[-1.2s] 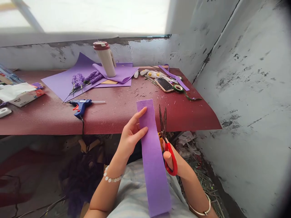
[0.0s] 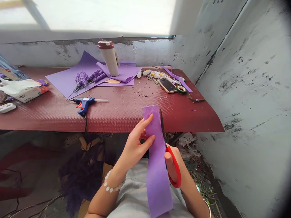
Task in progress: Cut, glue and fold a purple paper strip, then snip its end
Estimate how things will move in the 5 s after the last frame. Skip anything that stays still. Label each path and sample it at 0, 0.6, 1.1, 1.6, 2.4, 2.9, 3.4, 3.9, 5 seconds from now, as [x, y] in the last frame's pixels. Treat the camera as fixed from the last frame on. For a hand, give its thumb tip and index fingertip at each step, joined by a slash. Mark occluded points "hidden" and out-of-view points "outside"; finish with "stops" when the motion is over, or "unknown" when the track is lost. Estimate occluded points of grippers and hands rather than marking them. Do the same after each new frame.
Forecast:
long purple paper strip: [157, 159] [155, 159] [157, 162] [152, 162] [157, 162] [158, 162] [154, 157] [152, 148] [155, 150]
red and yellow handled scissors: [167, 147] [166, 147] [170, 145] [168, 147] [166, 148] [168, 146] [180, 136] [175, 133] [165, 147]
left hand: [154, 136]/[153, 115] [155, 137]/[154, 116] [154, 136]/[151, 115] [152, 136]/[150, 115] [156, 138]/[154, 117] [156, 138]/[153, 117] [155, 130]/[155, 112] [151, 130]/[148, 112] [152, 132]/[147, 113]

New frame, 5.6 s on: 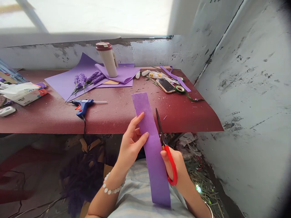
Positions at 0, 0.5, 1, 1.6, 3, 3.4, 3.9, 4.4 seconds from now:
long purple paper strip: [153, 151] [153, 139] [154, 138] [151, 136] [155, 149] [153, 149] [148, 143] [149, 147]
red and yellow handled scissors: [165, 146] [177, 140] [172, 127] [165, 145] [167, 145] [169, 140] [164, 145] [163, 152]
left hand: [149, 132]/[144, 114] [149, 119]/[144, 105] [155, 129]/[153, 116] [152, 129]/[148, 111] [155, 133]/[150, 113] [154, 130]/[150, 113] [148, 124]/[146, 105] [148, 125]/[144, 104]
right hand: [161, 149]/[162, 160] [158, 146]/[162, 149] [160, 136]/[157, 131] [168, 153]/[160, 163] [161, 146]/[162, 158] [152, 150]/[155, 146] [163, 160]/[157, 153] [167, 163]/[161, 165]

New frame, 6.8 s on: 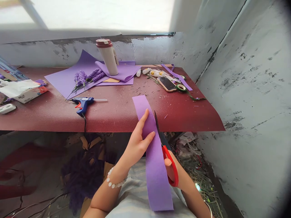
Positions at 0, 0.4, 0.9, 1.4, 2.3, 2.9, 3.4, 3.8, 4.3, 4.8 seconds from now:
long purple paper strip: [155, 153] [154, 153] [154, 153] [153, 154] [153, 155] [157, 150] [151, 149] [149, 149] [151, 152] [153, 152]
red and yellow handled scissors: [164, 149] [163, 148] [164, 149] [163, 150] [168, 145] [173, 133] [166, 145] [171, 142] [166, 142] [164, 149]
right hand: [167, 161]/[152, 160] [158, 154]/[159, 161] [170, 165]/[154, 159] [166, 165]/[153, 162] [169, 154]/[159, 159] [156, 138]/[158, 139] [164, 155]/[151, 148] [153, 146]/[156, 146] [167, 158]/[153, 142] [170, 164]/[154, 160]

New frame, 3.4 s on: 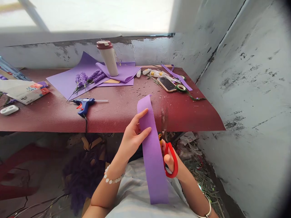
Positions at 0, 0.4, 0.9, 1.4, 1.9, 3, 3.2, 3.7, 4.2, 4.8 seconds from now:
long purple paper strip: [152, 148] [150, 149] [152, 151] [154, 151] [155, 153] [155, 152] [154, 152] [154, 154] [155, 154] [155, 156]
red and yellow handled scissors: [166, 144] [171, 141] [167, 141] [164, 149] [164, 148] [164, 149] [163, 149] [164, 150] [165, 146] [165, 145]
left hand: [152, 127]/[148, 110] [153, 128]/[147, 110] [152, 129]/[147, 110] [154, 130]/[147, 110] [155, 132]/[148, 112] [155, 132]/[148, 113] [155, 131]/[148, 112] [155, 132]/[147, 113] [157, 136]/[151, 116] [157, 136]/[151, 116]
right hand: [165, 154]/[151, 148] [153, 146]/[156, 146] [168, 158]/[153, 142] [170, 163]/[155, 160] [164, 158]/[156, 162] [159, 152]/[162, 162] [159, 152]/[162, 162] [168, 159]/[145, 148] [167, 154]/[152, 159] [162, 150]/[156, 160]

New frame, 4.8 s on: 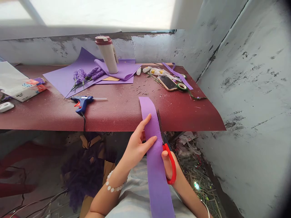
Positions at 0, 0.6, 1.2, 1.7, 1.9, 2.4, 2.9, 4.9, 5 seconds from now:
long purple paper strip: [155, 156] [154, 135] [149, 132] [156, 117] [177, 126] [155, 140] [153, 134] [156, 154] [156, 154]
red and yellow handled scissors: [165, 145] [175, 137] [176, 123] [172, 122] [178, 118] [199, 103] [189, 106] [166, 142] [165, 144]
left hand: [157, 136]/[151, 115] [156, 120]/[150, 103] [152, 120]/[150, 108] [152, 117]/[143, 97] [158, 129]/[155, 104] [152, 126]/[151, 114] [156, 127]/[158, 114] [154, 126]/[148, 105] [154, 126]/[147, 105]
right hand: [162, 150]/[156, 160] [156, 142]/[159, 145] [162, 127]/[163, 130] [154, 133]/[161, 131] unknown

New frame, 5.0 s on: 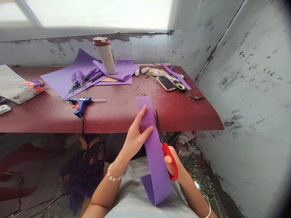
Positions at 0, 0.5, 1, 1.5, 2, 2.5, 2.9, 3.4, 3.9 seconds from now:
red and yellow handled scissors: [164, 144] [162, 147] [162, 148] [161, 149] [164, 149] [163, 146] stops
left hand: [153, 127]/[146, 106] [153, 125]/[144, 105] [152, 127]/[145, 106] [152, 127]/[144, 106] [153, 129]/[144, 107] [154, 132]/[146, 110] stops
right hand: [167, 159]/[156, 158] [162, 162]/[155, 158] [157, 155]/[159, 162] [157, 154]/[161, 162] [170, 161]/[143, 149] [167, 158]/[149, 156] [159, 152]/[154, 157] [158, 151]/[157, 160] [158, 153]/[157, 159]

